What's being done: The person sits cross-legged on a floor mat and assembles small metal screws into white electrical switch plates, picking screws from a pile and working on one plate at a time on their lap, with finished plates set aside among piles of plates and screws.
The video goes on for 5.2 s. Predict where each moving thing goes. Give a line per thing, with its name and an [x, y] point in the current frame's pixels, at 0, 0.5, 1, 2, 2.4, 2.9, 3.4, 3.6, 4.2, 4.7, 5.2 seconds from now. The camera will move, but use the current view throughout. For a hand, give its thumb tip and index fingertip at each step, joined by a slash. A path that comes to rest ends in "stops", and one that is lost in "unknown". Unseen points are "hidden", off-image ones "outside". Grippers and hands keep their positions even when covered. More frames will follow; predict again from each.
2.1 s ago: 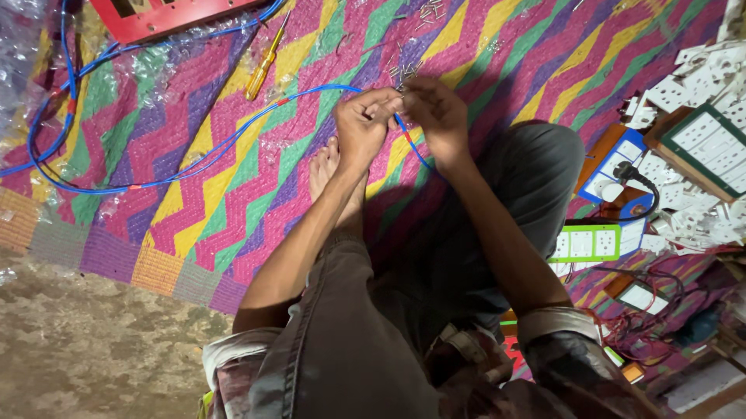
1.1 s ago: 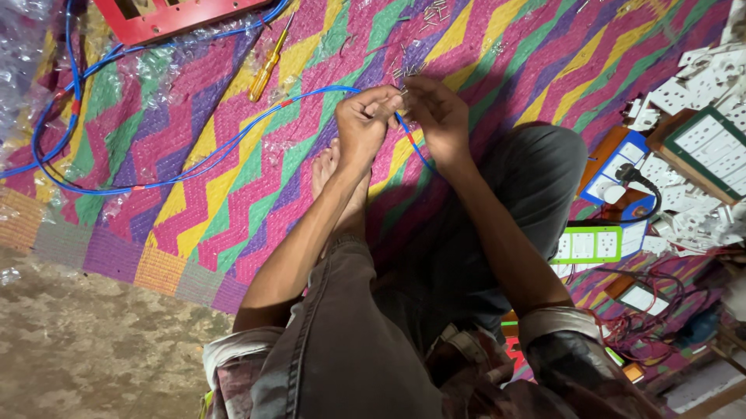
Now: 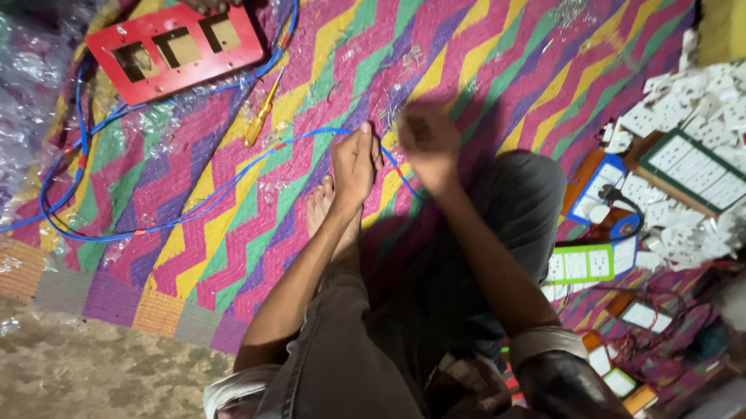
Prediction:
small metal screw and terminal: [371, 126] [374, 126] [373, 127] [391, 133] [382, 143] stops
left hand: [367, 123]/[378, 155] [370, 125]/[380, 155] [374, 122]/[382, 148] [387, 145]/[395, 133] [384, 150]/[384, 147] stops
right hand: [401, 119]/[406, 112] [452, 77]/[460, 75] [388, 104]/[385, 92] [404, 134]/[403, 129] [389, 148]/[388, 140] [392, 149]/[389, 133] [392, 149]/[389, 134] [391, 147]/[388, 138] [391, 145]/[391, 137] [393, 145]/[395, 137] [401, 139]/[398, 132]

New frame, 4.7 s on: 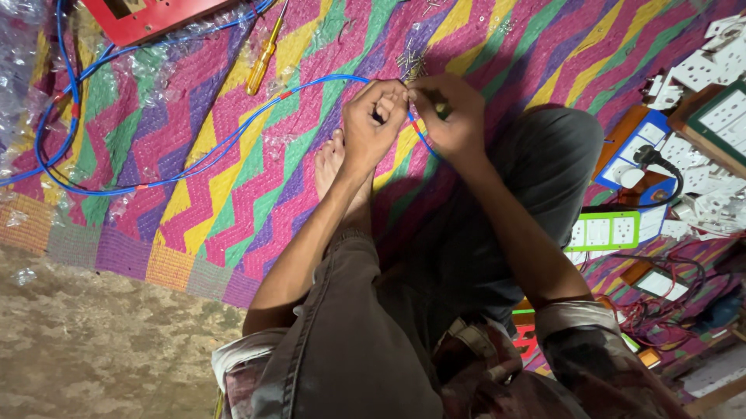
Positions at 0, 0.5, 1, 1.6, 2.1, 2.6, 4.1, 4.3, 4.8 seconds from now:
small metal screw and terminal: [407, 87] [408, 88] [410, 88] [409, 88] [410, 86] [404, 73] [404, 57] [403, 59] [399, 75]
left hand: [404, 94]/[403, 89] [406, 96]/[405, 92] [406, 94]/[405, 90] [407, 96]/[406, 91] [407, 95]/[407, 91] [400, 85]/[402, 75] [399, 60]/[397, 69] [400, 59]/[398, 70] [396, 72]/[393, 86]
right hand: [416, 94]/[418, 85] [425, 87]/[423, 78] [422, 90]/[421, 75] [426, 92]/[421, 83] [427, 86]/[427, 75] [416, 74]/[414, 63] [412, 69]/[411, 58] [412, 72]/[410, 63] [408, 87]/[412, 78]

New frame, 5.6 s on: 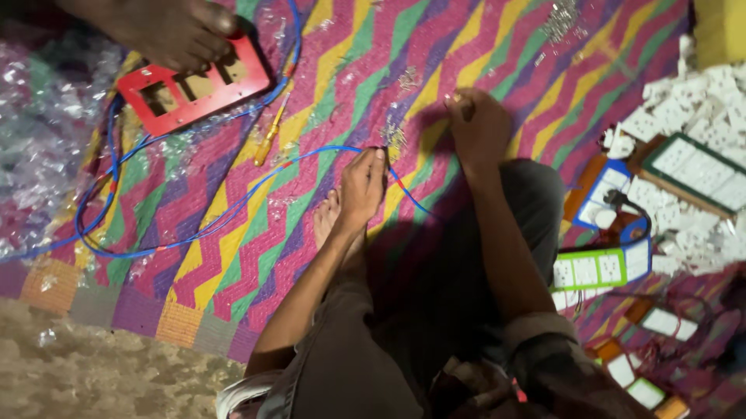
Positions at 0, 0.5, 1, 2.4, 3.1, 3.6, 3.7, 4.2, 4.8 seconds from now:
left hand: [382, 151]/[382, 166] [282, 282]/[276, 242] [294, 285]/[302, 251] [281, 293]/[282, 262] [279, 292]/[279, 279] [201, 244]/[202, 240] [200, 205]/[202, 195] [406, 88]/[396, 85] [416, 54]/[408, 55]
right hand: [451, 99]/[463, 91] [513, 241]/[513, 236] [372, 184]/[354, 175] [419, 205]/[422, 192] [409, 206]/[411, 185] [514, 213]/[497, 204] [500, 172]/[494, 156] [408, 134]/[411, 119] [405, 114]/[412, 106]

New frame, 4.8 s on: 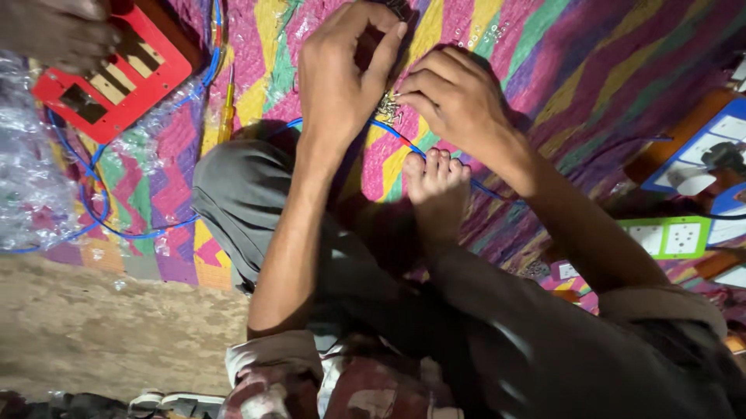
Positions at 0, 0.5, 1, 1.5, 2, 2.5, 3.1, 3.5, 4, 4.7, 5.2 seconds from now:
small brass terminal with screw: hidden [427, 120] [425, 123] [403, 103] [419, 90] [422, 89] [423, 87] [423, 92] [406, 146] [334, 163] [357, 135]
left hand: [397, 27]/[386, 26] [417, 123]/[421, 114] [417, 139]/[424, 121] [401, 116]/[400, 104] [411, 96]/[416, 84] [414, 98]/[418, 91] [416, 97]/[420, 92] [415, 100]/[419, 96] [396, 153]/[400, 145] [345, 165]/[354, 163] [359, 130]/[364, 136]
right hand: [398, 98]/[405, 89] [432, 120]/[435, 113] [427, 124]/[431, 121] [411, 102]/[408, 95] [428, 94]/[416, 76] [432, 99]/[420, 81] [433, 95]/[420, 80] [434, 99]/[419, 79] [431, 171]/[421, 152] [488, 408]/[480, 391] [495, 327]/[478, 311]

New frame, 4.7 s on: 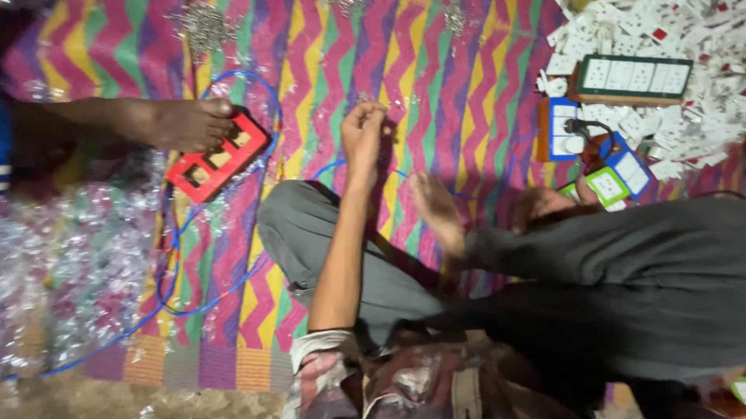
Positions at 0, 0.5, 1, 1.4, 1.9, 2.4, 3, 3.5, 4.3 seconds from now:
small brass terminal with screw: [375, 109] [381, 117] [453, 114] [460, 116] [458, 109] stops
left hand: [382, 106]/[387, 106] [381, 114]/[385, 116] [446, 123]/[448, 119] [458, 122]/[457, 117] [452, 118]/[455, 115] [456, 116]/[456, 114] [452, 107]/[456, 126] [454, 105]/[454, 114] [456, 103]/[456, 115]
right hand: [546, 200]/[529, 178] [508, 131]/[497, 147] [462, 115]/[459, 109] [469, 118]/[466, 110] [466, 106]/[464, 104] [466, 113]/[465, 106] stops

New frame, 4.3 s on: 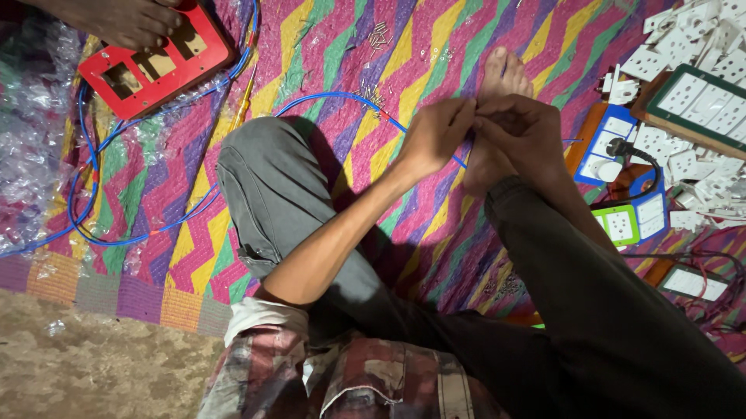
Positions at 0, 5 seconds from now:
blue cable with red tape: [192, 212] [179, 230]
left hand: [473, 104]/[467, 117] [349, 58]/[341, 71]
right hand: [481, 124]/[479, 111] [419, 171]/[424, 165]

